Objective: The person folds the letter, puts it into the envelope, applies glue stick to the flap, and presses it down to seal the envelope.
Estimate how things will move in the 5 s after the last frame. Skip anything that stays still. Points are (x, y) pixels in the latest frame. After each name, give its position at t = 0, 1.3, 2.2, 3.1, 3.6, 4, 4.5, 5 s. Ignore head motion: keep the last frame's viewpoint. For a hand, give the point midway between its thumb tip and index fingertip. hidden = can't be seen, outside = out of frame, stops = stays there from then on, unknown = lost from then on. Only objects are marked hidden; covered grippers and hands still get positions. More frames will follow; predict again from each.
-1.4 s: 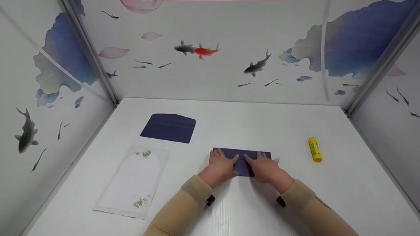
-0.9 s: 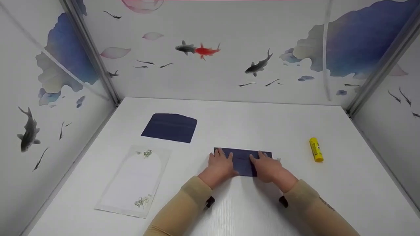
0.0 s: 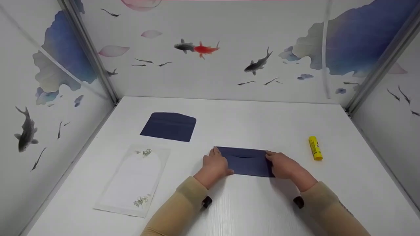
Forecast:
navy blue envelope: (244, 162) (244, 153) (243, 135) (245, 136) (249, 134) stops
white letter paper with floral print: (133, 178) (133, 178) (133, 178) (133, 178) (133, 178) (133, 178) (133, 178) (144, 178)
left hand: (229, 165) (234, 154) (235, 137) (229, 134) (216, 125) (180, 131) (124, 158) (125, 167)
right hand: (272, 162) (262, 156) (260, 137) (265, 132) (257, 125) (227, 136) (189, 165) (177, 169)

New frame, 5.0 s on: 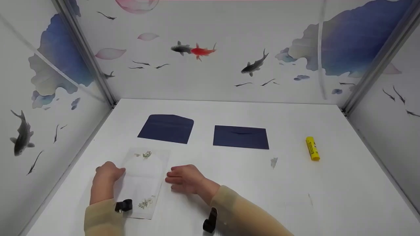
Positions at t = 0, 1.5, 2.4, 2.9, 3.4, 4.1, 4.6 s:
white letter paper with floral print: (140, 181) (186, 155) (231, 147) (232, 160) (230, 159) (232, 156) (236, 157)
left hand: (122, 170) (168, 148) (213, 143) (212, 146) (217, 143) (219, 142) (227, 149)
right hand: (175, 171) (207, 153) (252, 146) (253, 149) (251, 143) (246, 150) (242, 151)

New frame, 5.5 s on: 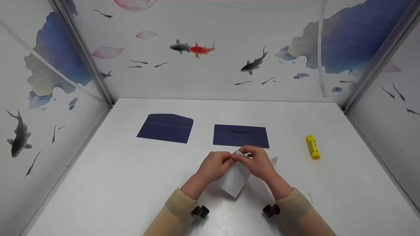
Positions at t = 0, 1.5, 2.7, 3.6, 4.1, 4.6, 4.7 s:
white letter paper with floral print: (236, 176) (239, 164) (243, 154) (243, 154) (244, 154) (247, 152) (248, 152)
left hand: (239, 160) (237, 156) (238, 161) (177, 134) (172, 135) (173, 138) (173, 140)
right hand: (237, 154) (247, 146) (252, 146) (252, 146) (253, 145) (255, 145) (256, 144)

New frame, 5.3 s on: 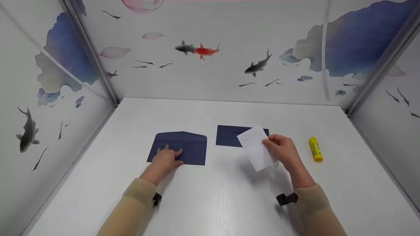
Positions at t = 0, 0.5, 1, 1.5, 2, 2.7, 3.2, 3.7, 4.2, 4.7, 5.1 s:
navy blue envelope: (178, 148) (203, 169) (234, 173) (242, 173) stops
white letter paper with floral print: (257, 148) (260, 146) (256, 149) (254, 151) (255, 152) (253, 145) (250, 146) (248, 155) (238, 159) (238, 162) hidden
left hand: (185, 156) (210, 177) (239, 183) (244, 182) (237, 176) stops
right hand: (266, 140) (270, 139) (265, 141) (261, 145) (262, 146) (262, 141) (258, 141) (251, 148) (245, 158) (244, 160) (242, 163)

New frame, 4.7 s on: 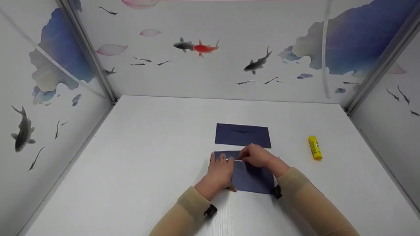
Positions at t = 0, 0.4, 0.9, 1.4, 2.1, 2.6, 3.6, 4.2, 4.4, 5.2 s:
yellow glue stick: (316, 149) (316, 149) (316, 149) (316, 149) (316, 149) (316, 149) (316, 149) (316, 149) (315, 149) (299, 142)
yellow glue stick cap: (312, 138) (312, 138) (312, 138) (312, 138) (312, 138) (312, 138) (312, 138) (312, 139) (312, 139) (296, 131)
left hand: (235, 175) (235, 175) (235, 175) (236, 175) (242, 182) (242, 183) unknown
right hand: (243, 159) (242, 161) (243, 161) (246, 178) (248, 183) (248, 184) (319, 136) (319, 150) (318, 150) (301, 141)

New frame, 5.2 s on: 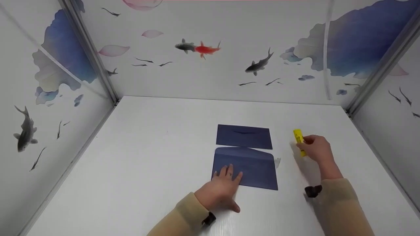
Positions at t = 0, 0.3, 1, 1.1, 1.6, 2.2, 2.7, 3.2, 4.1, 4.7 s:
yellow glue stick: (301, 144) (281, 144) (249, 160) (248, 161) (248, 161) (248, 165) (250, 167) (252, 162) (252, 163) (253, 152)
yellow glue stick cap: (297, 132) (276, 132) (241, 150) (239, 150) (240, 153) (238, 155) (238, 153) (196, 141) (182, 150) (179, 151)
left hand: (244, 191) (244, 191) (245, 185) (245, 183) (241, 151) (244, 155) (241, 151) (203, 141) (183, 150) (220, 141)
right hand: (303, 142) (282, 142) (250, 159) (250, 160) (249, 162) (248, 166) (250, 167) (251, 162) (251, 162) (253, 152)

